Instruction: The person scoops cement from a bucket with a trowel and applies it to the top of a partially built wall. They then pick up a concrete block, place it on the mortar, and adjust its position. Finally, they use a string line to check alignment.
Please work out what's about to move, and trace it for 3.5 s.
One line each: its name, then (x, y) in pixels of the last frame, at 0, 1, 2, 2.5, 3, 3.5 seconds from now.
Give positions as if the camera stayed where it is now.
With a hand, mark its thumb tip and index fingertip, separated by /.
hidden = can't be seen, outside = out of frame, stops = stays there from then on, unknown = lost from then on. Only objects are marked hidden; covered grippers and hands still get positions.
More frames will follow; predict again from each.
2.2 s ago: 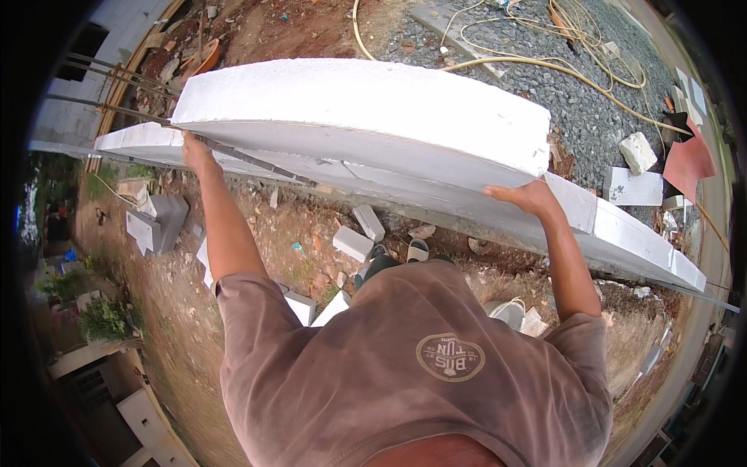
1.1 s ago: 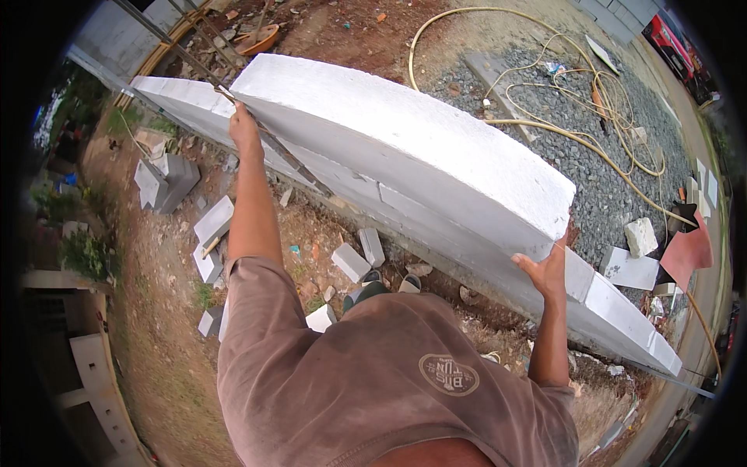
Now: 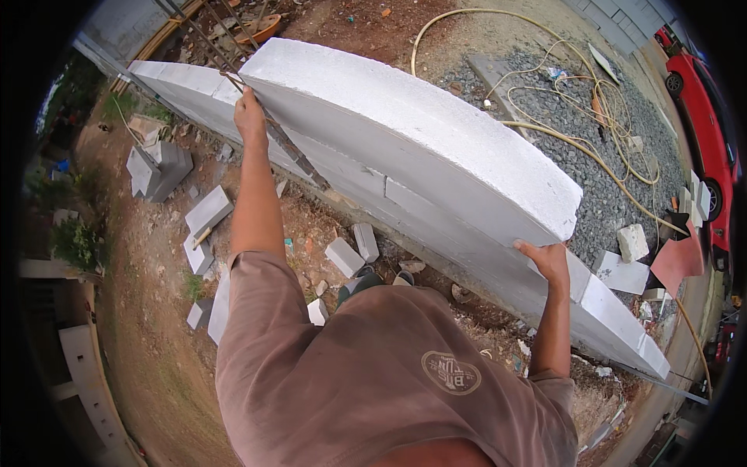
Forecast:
large white concrete block: (423, 134) (427, 137) (394, 120) (392, 124) (401, 126) (401, 124)
left hand: (244, 89)/(256, 96) (249, 86)/(255, 89) (269, 92)/(269, 93) (266, 98)/(266, 99) (272, 102)/(269, 100) (273, 101)/(271, 98)
right hand: (516, 247)/(536, 220) (507, 242)/(527, 216) (516, 237)/(536, 224) (516, 240)/(534, 229) (521, 253)/(551, 235) (512, 266)/(538, 252)

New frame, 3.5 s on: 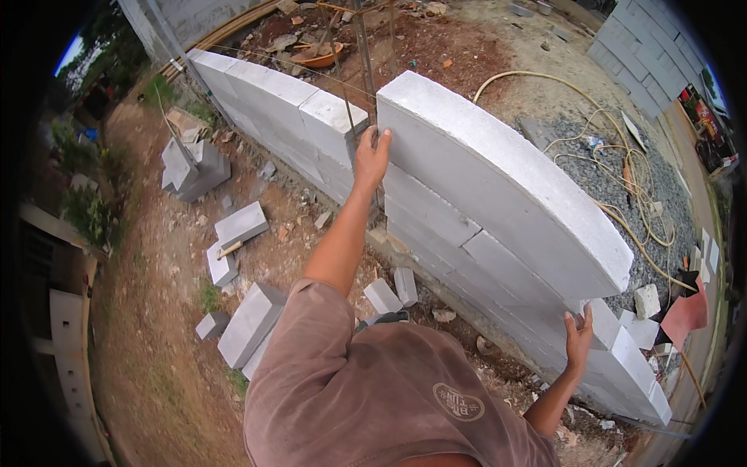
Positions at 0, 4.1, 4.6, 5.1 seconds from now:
steel rebar cage: (360, 56) hidden hidden (471, 91)
left hand: (385, 132)/(376, 128) (359, 223)/(359, 225) (288, 298)/(291, 304) (294, 262)/(295, 269)

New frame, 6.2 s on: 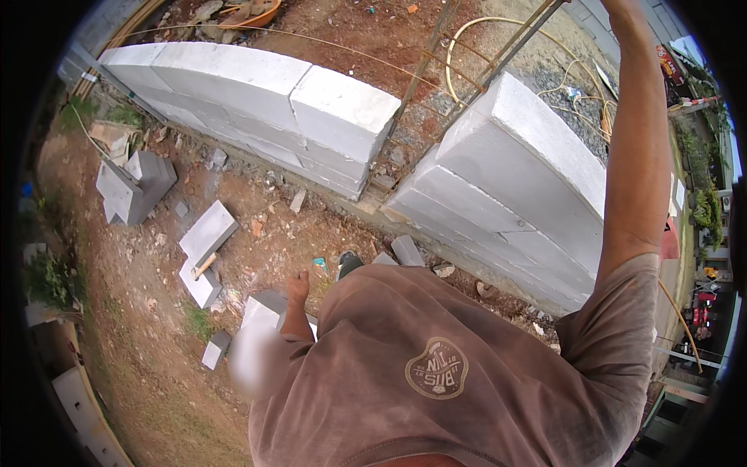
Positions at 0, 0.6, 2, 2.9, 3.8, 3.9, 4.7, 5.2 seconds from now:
steel rebar cage: (461, 64) (469, 60) (472, 27) stops
left hand: (305, 270)/(302, 273) (304, 275)/(302, 277) (397, 108)/(405, 119) (404, 100)/(414, 107) (380, 119)/(392, 125) (356, 167)/(367, 169) (260, 340)/(268, 342) (234, 317)/(242, 315)

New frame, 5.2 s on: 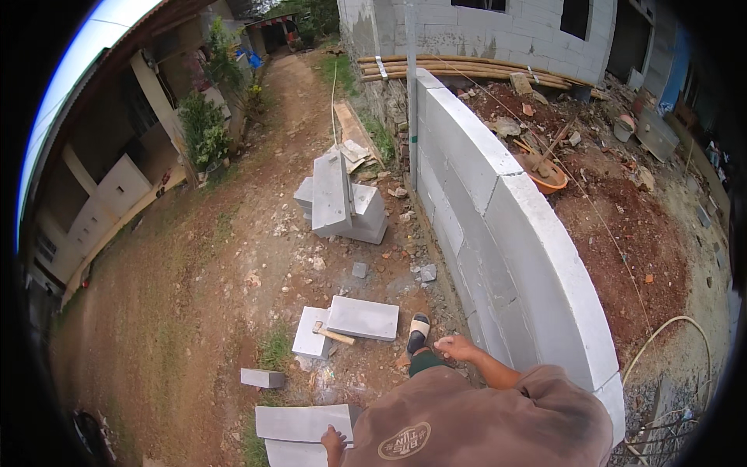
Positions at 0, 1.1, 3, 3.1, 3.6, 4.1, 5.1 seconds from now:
thin yellow string line: (589, 201) (589, 201) (462, 68) (472, 79) (492, 92) (435, 48) (427, 47)
left hand: (329, 419)/(336, 424) (419, 51)/(425, 60) (419, 44)/(425, 47) (413, 47)/(419, 50) (428, 50)/(426, 47) (425, 51)/(426, 50) (419, 38)/(422, 41)
right hand: (438, 343)/(440, 346) (423, 145)/(428, 145) (424, 46)/(430, 44) (404, 59)/(411, 58) (428, 61)/(436, 62) (439, 45)/(446, 44) (429, 39)/(428, 38)

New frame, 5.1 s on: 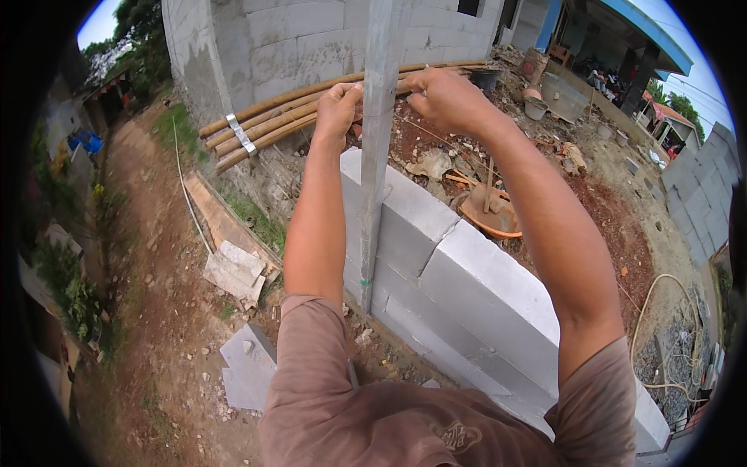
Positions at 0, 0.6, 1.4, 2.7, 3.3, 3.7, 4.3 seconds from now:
thin yellow string line: (449, 142) (430, 132) (440, 139) (425, 168) (479, 153) (457, 139) (470, 147)
left hand: (359, 84)/(363, 91) (397, 92)/(397, 93) (352, 103)/(352, 106) (358, 107)/(351, 108) (385, 107)/(364, 100) (392, 105)/(370, 98) (390, 105)/(360, 84)
right hand: (419, 97)/(404, 89) (419, 116)/(412, 112) (385, 105)/(389, 107) (403, 131)/(412, 133) (448, 111)/(463, 110) (403, 88)/(413, 83) (402, 88)/(406, 76)

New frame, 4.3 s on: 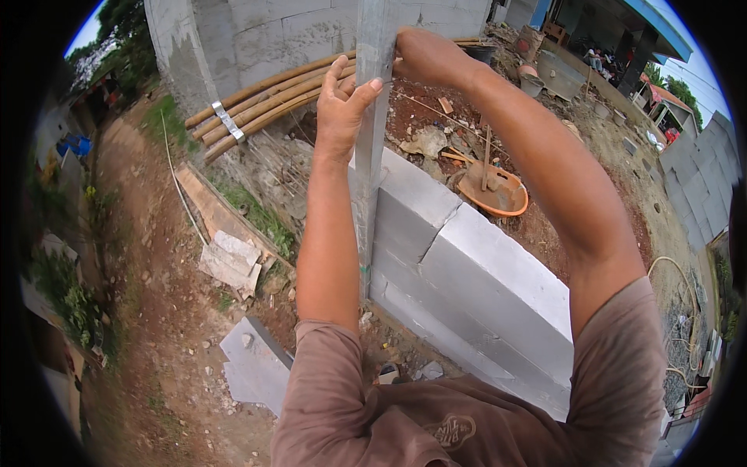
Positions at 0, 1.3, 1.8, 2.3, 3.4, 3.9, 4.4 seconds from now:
thin yellow string line: (467, 126) (543, 189) (543, 189) (602, 278) (567, 253) (573, 266) (573, 266)
left hand: (379, 82)/(345, 62) (331, 90)/(328, 88) (307, 89)/(304, 74) (304, 85)/(304, 73) (326, 90)/(341, 86) (318, 90)/(331, 80) (310, 82)/(323, 74)
right hand: (391, 64)/(395, 52) (373, 107)/(393, 120) (400, 198)/(422, 157) (425, 174)/(436, 127) (449, 144)/(444, 140) (447, 199)/(439, 187) (512, 303)/(501, 291)

